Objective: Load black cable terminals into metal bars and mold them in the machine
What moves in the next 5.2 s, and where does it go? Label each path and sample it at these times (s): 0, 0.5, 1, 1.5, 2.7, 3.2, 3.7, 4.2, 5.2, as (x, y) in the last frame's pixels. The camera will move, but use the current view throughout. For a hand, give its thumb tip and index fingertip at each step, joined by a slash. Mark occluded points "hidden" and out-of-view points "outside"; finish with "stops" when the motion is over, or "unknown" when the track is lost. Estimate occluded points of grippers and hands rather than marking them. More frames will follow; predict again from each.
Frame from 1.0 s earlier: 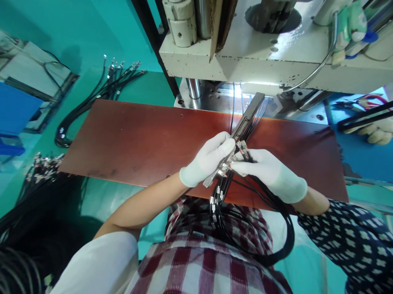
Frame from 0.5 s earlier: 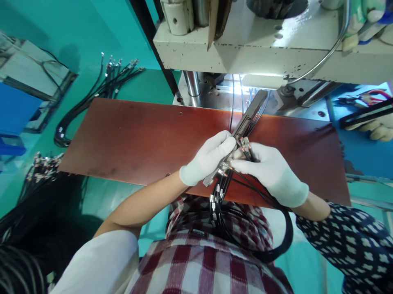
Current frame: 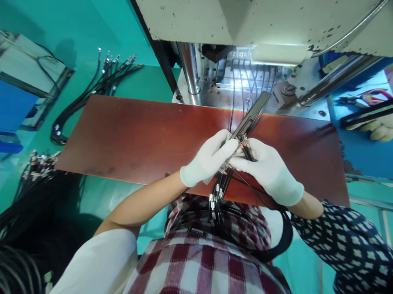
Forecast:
bundle of black cables with bare terminals: (286, 235) (292, 234) (294, 234) (294, 233) (298, 236) (299, 236) (299, 237) (304, 239) (304, 238)
left hand: (239, 140)/(227, 151) (234, 132)/(228, 148) (234, 133)/(229, 150) (234, 134)/(230, 149) (240, 140)/(232, 153) (241, 145)/(232, 156) (242, 148)/(229, 155) (241, 143)/(235, 155) (241, 148)/(229, 154)
right hand: (231, 158)/(237, 154) (246, 151)/(243, 155) (245, 147)/(247, 156) (237, 147)/(242, 159) (249, 149)/(250, 161) (247, 147)/(253, 159) (245, 148)/(251, 159) (266, 137)/(262, 124) (252, 140)/(252, 155)

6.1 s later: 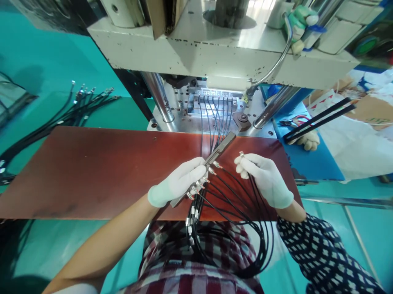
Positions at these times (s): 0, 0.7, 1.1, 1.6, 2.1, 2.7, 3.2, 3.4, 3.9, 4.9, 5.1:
bundle of black cables with bare terminals: (264, 243) (260, 243) (263, 243) (259, 242) (255, 242) (250, 239) (245, 242) (243, 243) (238, 248) (232, 249) (227, 253)
left hand: (205, 168)/(206, 176) (210, 172)/(199, 178) (208, 170)/(201, 180) (208, 169)/(202, 181) (209, 172)/(201, 179) (209, 174)/(198, 180) (207, 169)/(199, 178) (207, 168)/(197, 177) stops
right hand: (238, 158)/(234, 165) (219, 163)/(223, 178) (265, 153)/(253, 153) (229, 160)/(230, 170) (228, 158)/(231, 170) (232, 162)/(233, 169) (221, 174)/(222, 171) (218, 172)/(219, 173) (212, 180)/(214, 178) (205, 182)/(209, 188) (200, 190)/(205, 191)

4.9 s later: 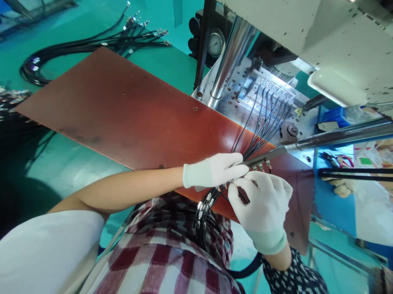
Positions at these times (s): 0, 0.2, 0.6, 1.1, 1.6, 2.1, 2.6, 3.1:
bundle of black cables with bare terminals: (255, 263) (252, 267) (252, 267) (250, 268) (264, 259) (267, 254) (267, 251) (273, 253)
left hand: (247, 170)/(233, 173) (250, 167)/(232, 170) (246, 167)/(231, 173) (245, 167)/(231, 174) (249, 166)/(233, 173) (251, 168)/(233, 174) (253, 171)/(234, 176) (279, 179)/(255, 178)
right hand: (237, 181)/(237, 187) (232, 187)/(234, 190) (231, 186)/(231, 188) (224, 186)/(223, 190) (254, 174)/(254, 177) (266, 174)/(264, 175) (287, 169)/(283, 164) (305, 173)/(296, 163)

